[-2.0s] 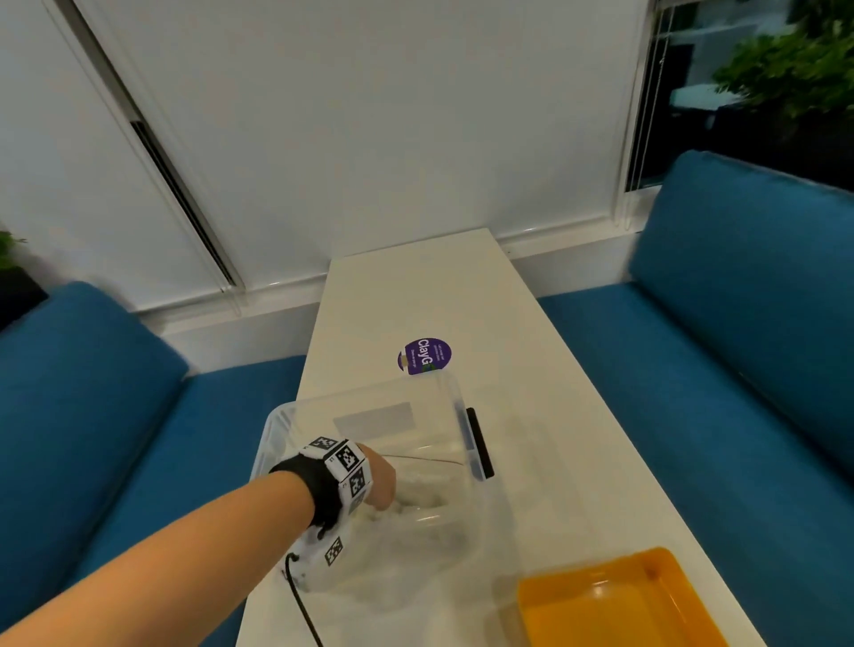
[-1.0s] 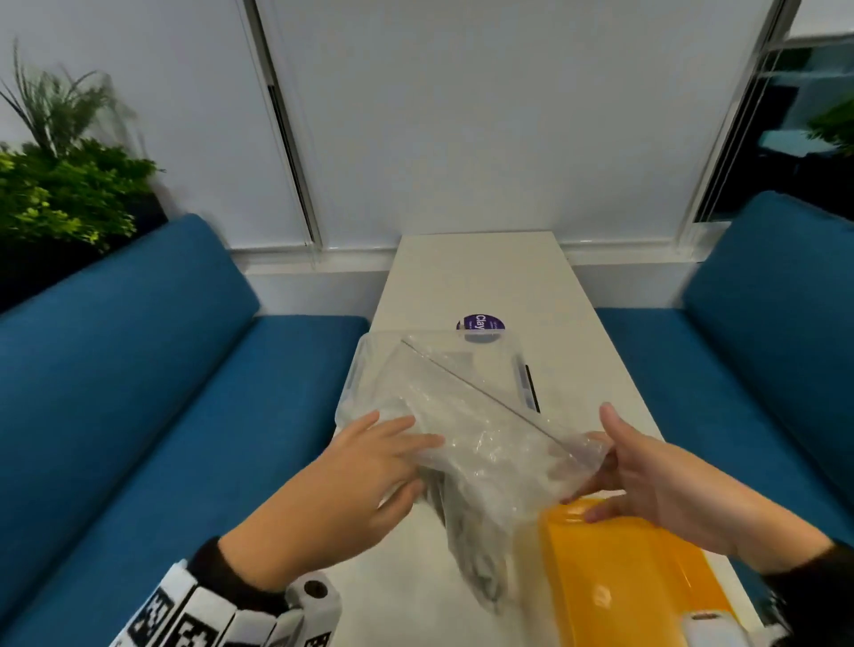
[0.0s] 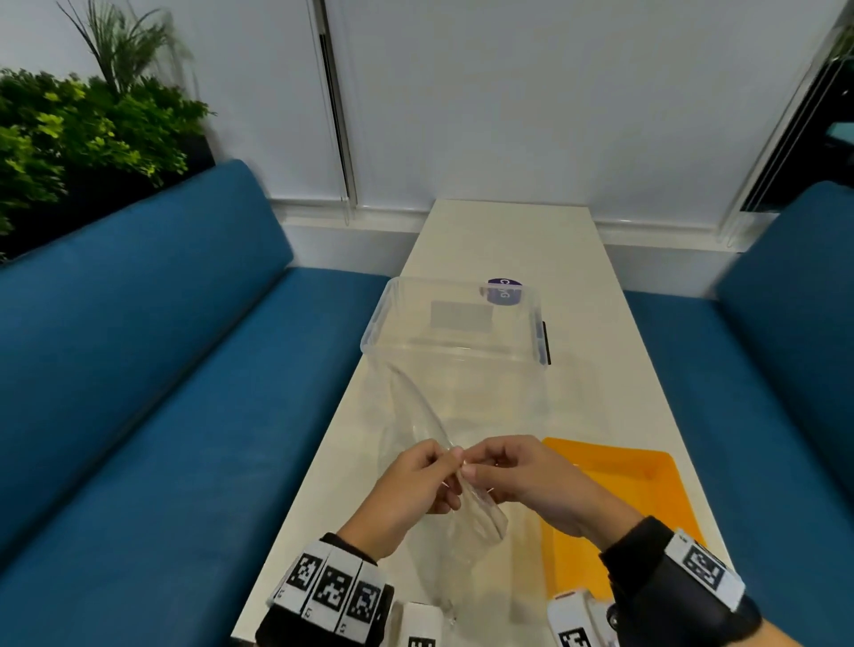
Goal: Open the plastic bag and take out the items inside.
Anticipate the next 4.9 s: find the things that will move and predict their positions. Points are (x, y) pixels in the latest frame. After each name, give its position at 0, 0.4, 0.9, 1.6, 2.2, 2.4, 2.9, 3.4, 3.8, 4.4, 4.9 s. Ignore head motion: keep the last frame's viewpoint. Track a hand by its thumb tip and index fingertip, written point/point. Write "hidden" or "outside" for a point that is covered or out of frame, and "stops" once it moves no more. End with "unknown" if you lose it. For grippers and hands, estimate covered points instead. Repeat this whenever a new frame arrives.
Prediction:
clear plastic zip bag: (447, 507) (439, 513) (431, 508) (443, 522) (449, 501) (443, 495) (425, 481) (417, 469) (427, 482) (424, 489) (424, 488)
left hand: (462, 444)/(460, 472) (459, 478)/(459, 500) (448, 477)/(449, 501) (425, 468)/(452, 474) (380, 456)/(402, 406) (407, 433)/(409, 392) (362, 388)/(363, 411) (351, 409)/(352, 410) (316, 428)/(341, 459) (361, 440)/(348, 424) (352, 453)/(378, 464)
right hand: (460, 469)/(452, 470) (465, 490)/(455, 489) (446, 494)/(458, 497) (494, 464)/(443, 467) (520, 429)/(498, 405) (495, 436)/(458, 400) (469, 413)/(483, 396) (486, 439)/(477, 448) (513, 429)/(507, 422) (491, 437)/(500, 436) (502, 446)/(493, 445)

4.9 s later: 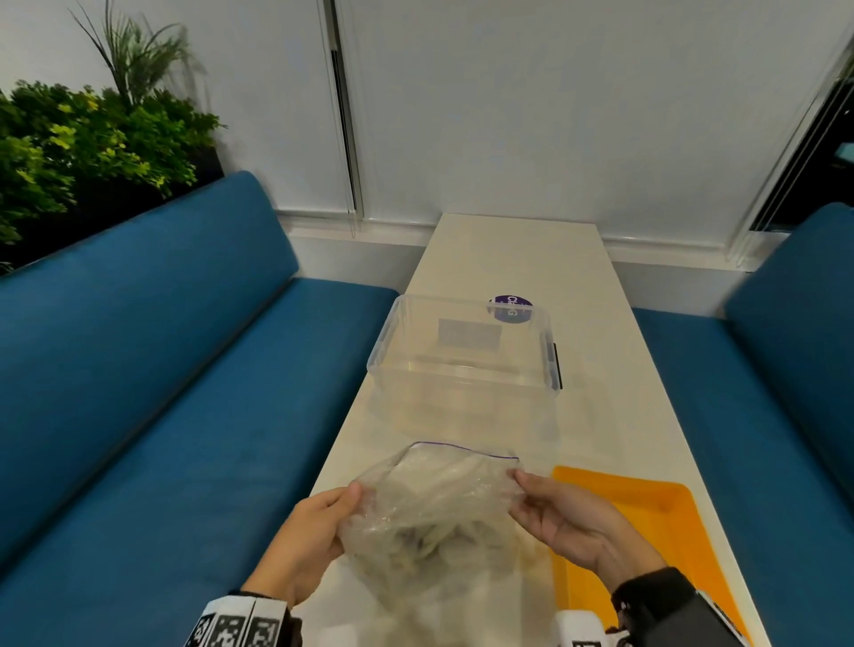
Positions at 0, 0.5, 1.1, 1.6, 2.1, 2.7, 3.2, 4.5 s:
clear plastic zip bag: (432, 523) (437, 529) (439, 535) (445, 512) (452, 516) (448, 520) (445, 530) (433, 546)
left hand: (358, 484)/(385, 496) (363, 470)/(351, 484) (363, 470)/(360, 511) (384, 481)/(400, 489) (365, 469)/(387, 473) (384, 499)/(369, 458) (368, 522)/(382, 521) (388, 585)/(393, 503)
right hand: (514, 479)/(505, 477) (509, 480)/(520, 479) (512, 485)/(513, 495) (504, 479)/(494, 480) (524, 492)/(538, 487) (514, 496)/(513, 487) (527, 497)/(510, 484) (488, 592)/(474, 502)

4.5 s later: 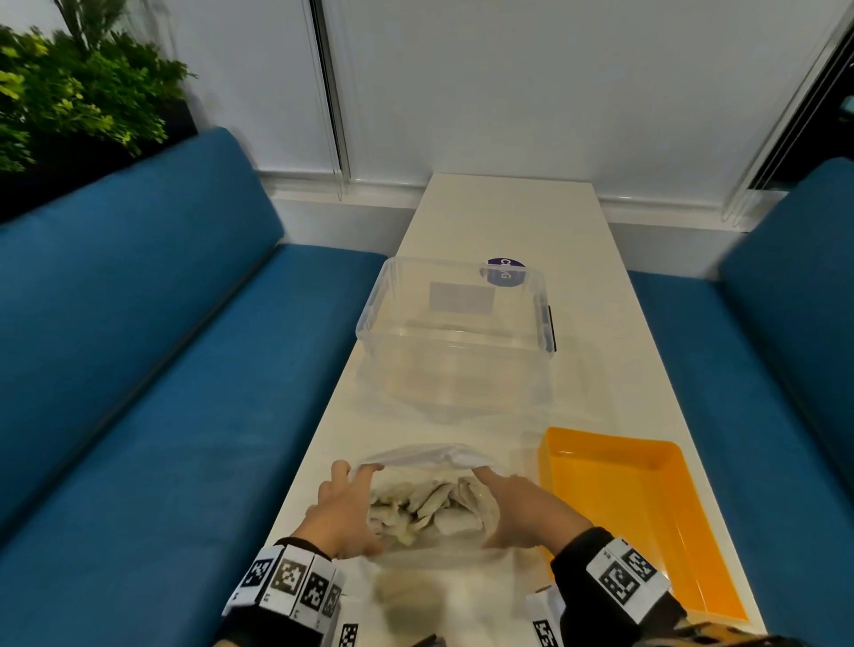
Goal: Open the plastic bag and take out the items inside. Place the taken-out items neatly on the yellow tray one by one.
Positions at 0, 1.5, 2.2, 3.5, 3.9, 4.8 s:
clear plastic zip bag: (427, 507) (435, 505) (426, 506) (377, 492) stops
bunch of tea bags: hidden hidden (424, 484) (465, 473) (515, 495) (561, 550)
pale tea bag: hidden hidden hidden hidden (547, 455) (577, 456)
left hand: (382, 545)/(386, 467) (451, 517)/(456, 490) (413, 479)/(440, 452) (492, 476)/(495, 455) (560, 498)/(547, 479) (583, 539)/(582, 512)
right hand: (482, 549)/(468, 464) (469, 504)/(468, 458) (455, 486)/(456, 456) (492, 431)/(494, 417) (561, 431)/(553, 429) (592, 437)/(588, 437)

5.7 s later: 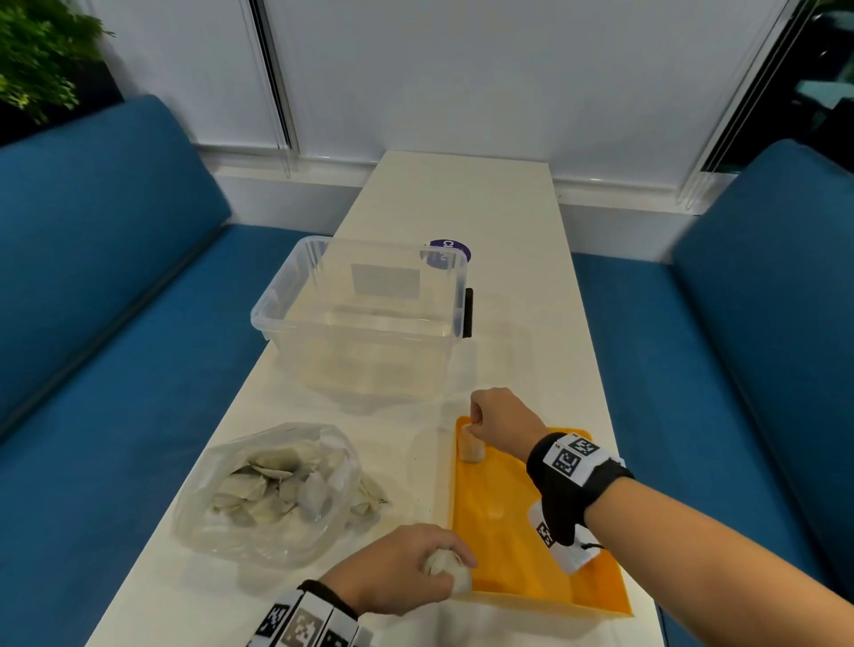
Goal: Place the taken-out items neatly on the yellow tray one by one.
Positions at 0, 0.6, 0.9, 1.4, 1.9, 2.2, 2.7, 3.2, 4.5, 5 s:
bunch of tea bags: (447, 571) (415, 509) (406, 497) (411, 497) (368, 484) (308, 477) (328, 490) (372, 497) (388, 495) (391, 497)
pale tea bag: hidden hidden (438, 461) (449, 497) (413, 513) (402, 514) (402, 493) (518, 455) (506, 448) (504, 445)
left hand: (459, 577)/(485, 569) (434, 491)/(443, 471) (443, 499)/(437, 461) (438, 485)/(443, 479) (398, 469)/(399, 455) (333, 469)/(344, 440) (354, 472)/(358, 460) (401, 483)/(406, 465) (418, 480)/(419, 467) (412, 478)/(423, 469)
right hand: (468, 423)/(476, 421) (438, 461)/(439, 457) (446, 469)/(466, 466) (443, 461)/(437, 461) (425, 471)/(418, 461) (402, 496)/(403, 487) (401, 478)/(411, 477) (520, 427)/(514, 427) (512, 426)/(512, 405) (522, 422)/(514, 418)

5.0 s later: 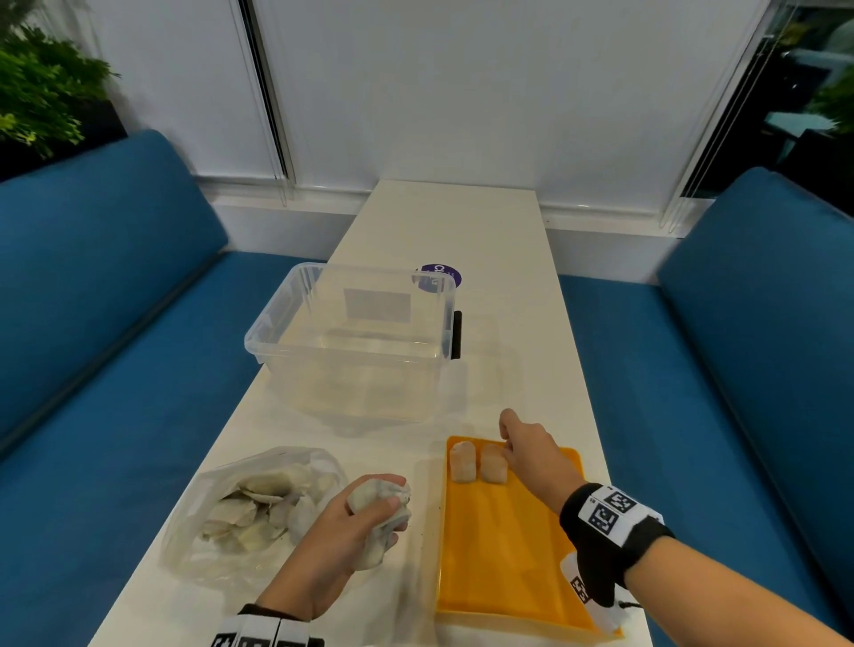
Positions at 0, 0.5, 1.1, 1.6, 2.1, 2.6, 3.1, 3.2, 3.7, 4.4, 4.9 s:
bunch of tea bags: (380, 518) (400, 512) (412, 530) (435, 530) (433, 523) (410, 529) (410, 526) (410, 524) (415, 516) (402, 513) (398, 510)
pale tea bag: hidden hidden (451, 500) (498, 511) (514, 483) (543, 484) (531, 467) (531, 467) (541, 470) stops
left hand: (401, 498)/(412, 489) (406, 487)/(430, 472) (429, 489)/(451, 486) (463, 497)/(465, 502) (455, 492)/(462, 478) (431, 508)/(440, 489) (426, 511)/(439, 491) (425, 508)/(438, 487) (434, 508)/(434, 471) (436, 493)/(430, 468) (428, 487)/(426, 463)
right hand: (510, 441)/(502, 437) (428, 509)/(421, 483) (450, 471)/(447, 473) (481, 454)/(474, 454) (504, 452)/(493, 449) (539, 459)/(533, 460) (524, 442)/(518, 445) (523, 440)/(518, 443) (517, 427)/(513, 419) (446, 485)/(463, 482) (457, 490)/(456, 471)

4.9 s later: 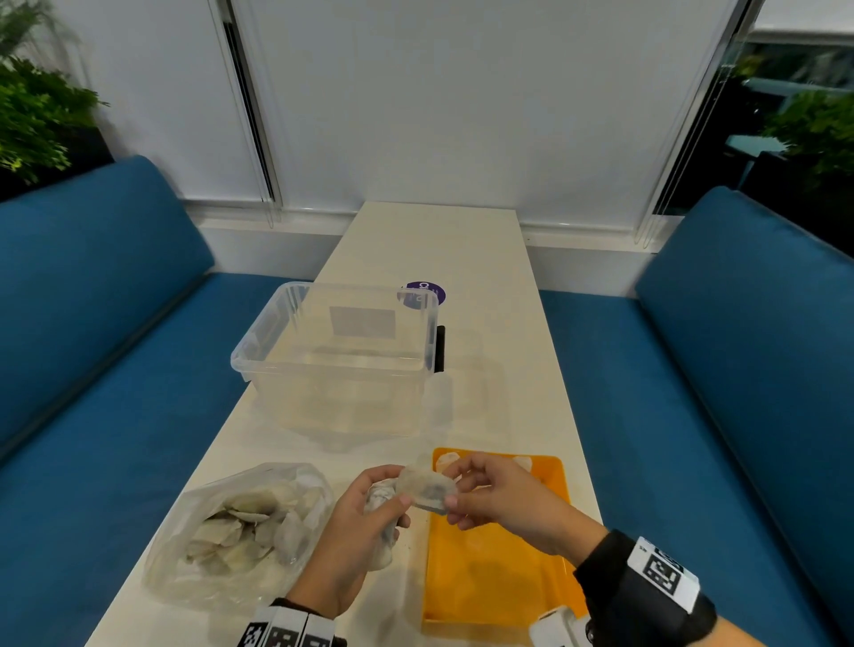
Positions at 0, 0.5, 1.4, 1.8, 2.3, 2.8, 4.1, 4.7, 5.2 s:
bunch of tea bags: (383, 520) (391, 539) (389, 542) (395, 532) (406, 524) (420, 525) (388, 528) (375, 530) (380, 523)
pale tea bag: (427, 488) (488, 476) (541, 484) (541, 480) (538, 472) stops
pale tea bag: hidden hidden hidden hidden hidden (422, 496) (455, 462) (449, 491) (447, 485)
left hand: (412, 497)/(409, 474) (423, 517)/(425, 497) (416, 516)/(422, 500) (413, 516)/(423, 491) (425, 505)/(434, 478) (427, 515)/(432, 476) (408, 514)/(409, 491) (386, 523)/(395, 494) (381, 533)/(392, 487)
right hand: (440, 499)/(439, 480) (484, 457)/(471, 440) (536, 452)/(519, 434) (525, 456)/(515, 429) (410, 561)/(406, 536) (425, 502)/(418, 480) (461, 441)/(448, 434) (455, 468)/(451, 463) (444, 452)/(443, 447)

